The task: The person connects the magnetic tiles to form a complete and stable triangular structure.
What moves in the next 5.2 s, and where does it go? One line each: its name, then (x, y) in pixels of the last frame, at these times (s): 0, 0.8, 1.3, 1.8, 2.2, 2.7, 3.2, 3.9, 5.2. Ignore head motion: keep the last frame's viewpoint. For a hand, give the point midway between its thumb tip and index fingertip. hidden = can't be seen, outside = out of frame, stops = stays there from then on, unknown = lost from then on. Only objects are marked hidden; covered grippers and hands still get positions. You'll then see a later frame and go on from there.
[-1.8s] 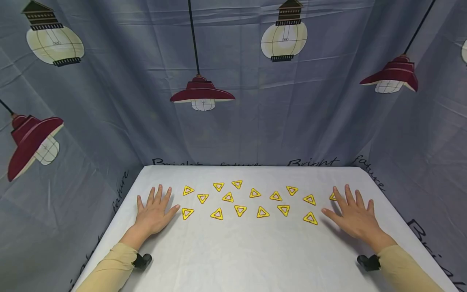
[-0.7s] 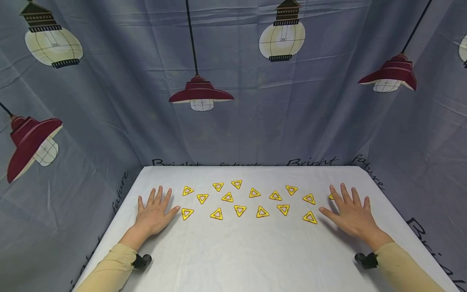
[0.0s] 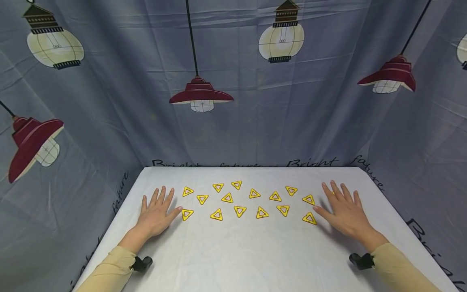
yellow and red triangular magnetic tile: (240, 211) (240, 211) (240, 211) (240, 211) (240, 211) (240, 211) (239, 210) (241, 227) (271, 243)
right hand: (325, 197) (309, 199) (296, 206) (275, 210) (256, 218) (246, 215) (242, 212) (245, 231) (272, 245)

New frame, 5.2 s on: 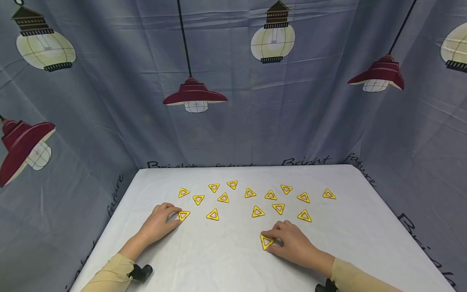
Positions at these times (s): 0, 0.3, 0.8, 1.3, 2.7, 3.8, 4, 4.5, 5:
yellow and red triangular magnetic tile: (183, 215) (184, 216) (184, 219) (188, 221) (191, 221) (194, 224) (193, 224) (195, 228) (225, 231)
left hand: (184, 216) (185, 218) (185, 222) (187, 219) (195, 224) (199, 226) (198, 227) (200, 230) (231, 235)

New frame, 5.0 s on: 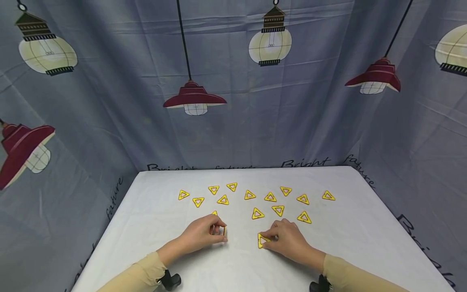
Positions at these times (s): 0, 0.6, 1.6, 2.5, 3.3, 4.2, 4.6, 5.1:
yellow and red triangular magnetic tile: (263, 240) (257, 237) stops
yellow and red triangular magnetic tile: (225, 233) (246, 233) stops
left hand: (230, 236) (252, 238) stops
right hand: (265, 242) (260, 239) (256, 238) (257, 238) (268, 228) (312, 216) stops

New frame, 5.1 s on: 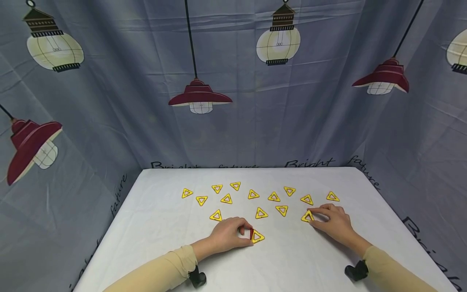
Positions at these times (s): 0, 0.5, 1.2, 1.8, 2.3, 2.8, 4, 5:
yellow and red triangular magnetic tile: (308, 217) (307, 217) (310, 217) (309, 218) (310, 219) (307, 219) (267, 228) (262, 230)
right hand: (315, 218) (314, 219) (314, 217) (312, 220) (312, 219) (309, 220) (269, 230) (264, 231)

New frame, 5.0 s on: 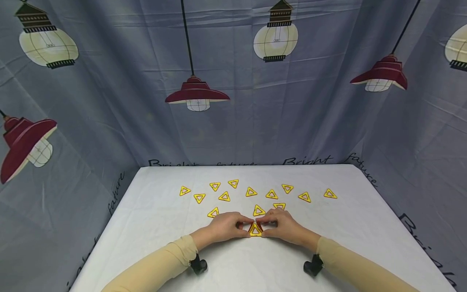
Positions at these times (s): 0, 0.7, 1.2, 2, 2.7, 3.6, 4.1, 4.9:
right hand: (262, 228) (262, 229) (263, 229) (264, 231) (266, 232) (263, 227) (267, 225) (313, 197)

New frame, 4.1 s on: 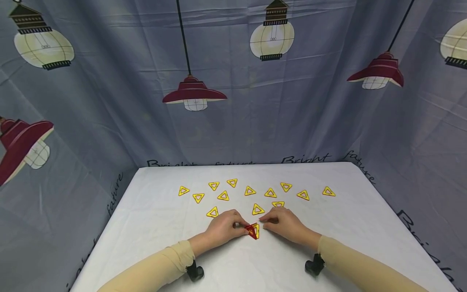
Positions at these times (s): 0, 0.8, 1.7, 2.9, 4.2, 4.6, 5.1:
right hand: (266, 224) (312, 196) (311, 196) (312, 198) (308, 197) (310, 197) (311, 200)

